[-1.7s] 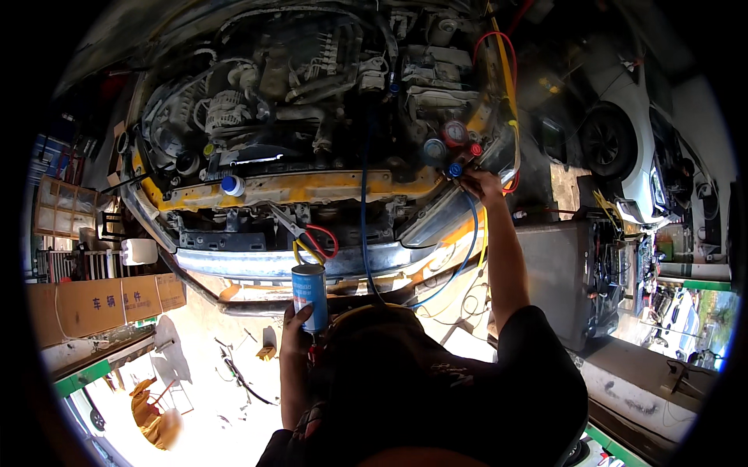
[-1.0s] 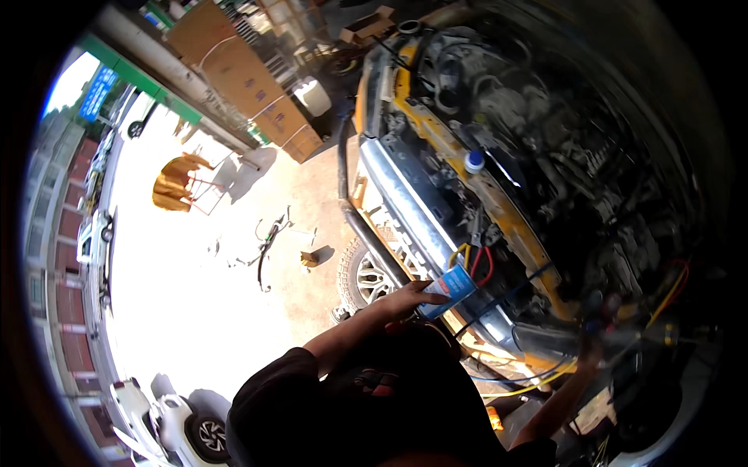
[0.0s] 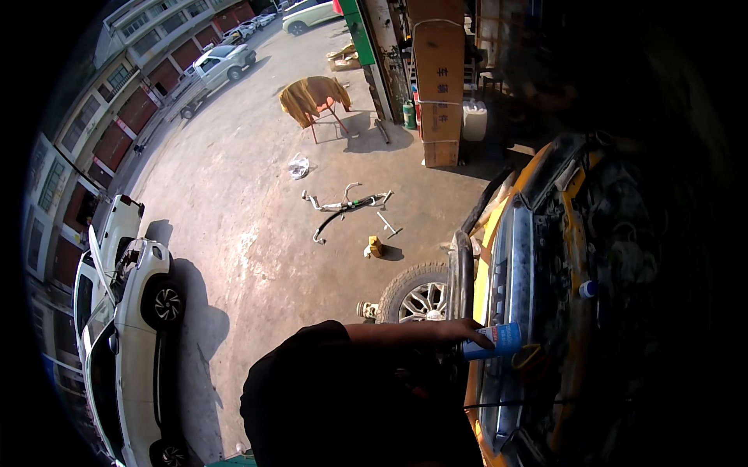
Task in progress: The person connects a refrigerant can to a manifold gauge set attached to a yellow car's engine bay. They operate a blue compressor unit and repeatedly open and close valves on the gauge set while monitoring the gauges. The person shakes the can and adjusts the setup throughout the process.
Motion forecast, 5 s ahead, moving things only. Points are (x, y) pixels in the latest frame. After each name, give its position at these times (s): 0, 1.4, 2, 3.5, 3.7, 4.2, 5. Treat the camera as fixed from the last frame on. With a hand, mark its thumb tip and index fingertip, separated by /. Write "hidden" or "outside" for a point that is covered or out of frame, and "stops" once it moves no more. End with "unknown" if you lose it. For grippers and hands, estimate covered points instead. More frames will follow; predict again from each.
blue refrigerant can: (493, 342) (506, 333) (504, 339) (517, 333) (523, 333) (499, 311) (487, 350)
yellow charging hose with red can tap: hidden (456, 355) (455, 360) hidden (473, 366) (464, 367) (524, 370)
left hand: (491, 347)/(490, 346) (505, 331)/(504, 335) (499, 341)/(501, 339) (515, 344)/(509, 334) (518, 337)/(515, 318) (470, 340)/(505, 333) (472, 359)/(496, 333)
right hand: (565, 421)/(563, 417) outside/(552, 462) outside/(554, 464) (517, 381)/(526, 371) (470, 354)/(472, 346) (481, 352)/(474, 359) (510, 358)/(512, 359)

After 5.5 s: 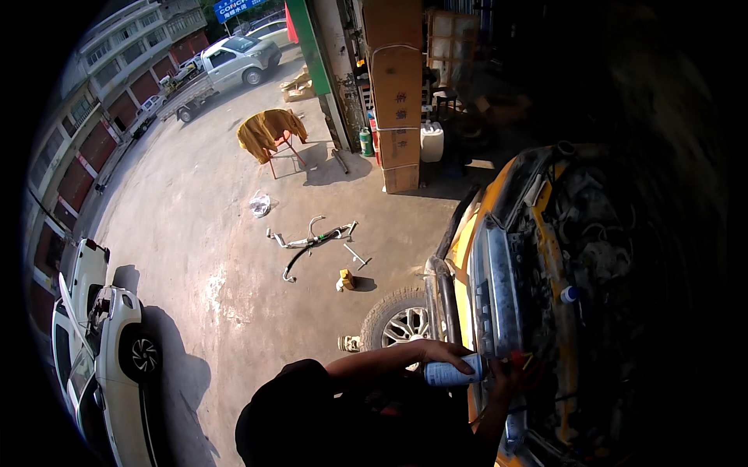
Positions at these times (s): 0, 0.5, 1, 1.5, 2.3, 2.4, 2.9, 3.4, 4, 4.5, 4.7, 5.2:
blue refrigerant can: (453, 371) (471, 361) (474, 365) (476, 364) (467, 364) (477, 369) (472, 366) (466, 376) (457, 324) (556, 234) (567, 248) (564, 251)
yellow charging hose with red can tap: (514, 362) (520, 365) (522, 373) (524, 376) (527, 372) (523, 373) (506, 375) (505, 381) (503, 388) (483, 455) outside (474, 455)
left hand: (462, 374)/(477, 361) (458, 368)/(469, 342) (459, 373)/(465, 347) (460, 374)/(470, 349) (456, 378)/(472, 346) (460, 378)/(475, 350) (450, 372)/(457, 348) (445, 384)/(453, 362) (438, 330)/(449, 321) (547, 247)/(546, 224) (557, 258)/(555, 240) (515, 250)/(510, 244)
right hand: (496, 361)/(499, 362) (507, 358)/(507, 361) (512, 366)/(513, 367) (514, 369)/(516, 367) (513, 365)/(509, 365) (510, 364)/(504, 364) (502, 369)/(495, 368) (506, 377)/(499, 377) (499, 385)/(492, 387) (478, 448)/(471, 450) outside (473, 449)/(462, 448)

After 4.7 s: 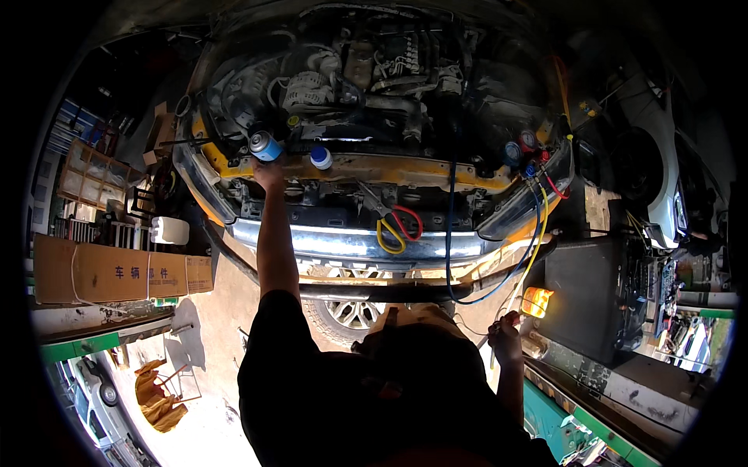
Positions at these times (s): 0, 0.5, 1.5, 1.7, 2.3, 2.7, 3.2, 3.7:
yellow charging hose with red can tap: (510, 320) (487, 294) (390, 272) (378, 243) (424, 165) (422, 188) hidden hidden
left hand: (283, 152)/(263, 150) (262, 204)/(255, 208) (330, 387)/(331, 384) (327, 395)/(331, 395) (248, 392)/(251, 391) (270, 410)/(273, 413) (210, 367)/(214, 369) (183, 281)/(187, 279)
right hand: (502, 317)/(501, 325) (480, 295)/(475, 305) (382, 276)/(383, 285) (370, 238)/(370, 246) (413, 176)/(420, 170) (426, 195)/(436, 196) (179, 226)/(182, 230) (191, 234)/(193, 236)

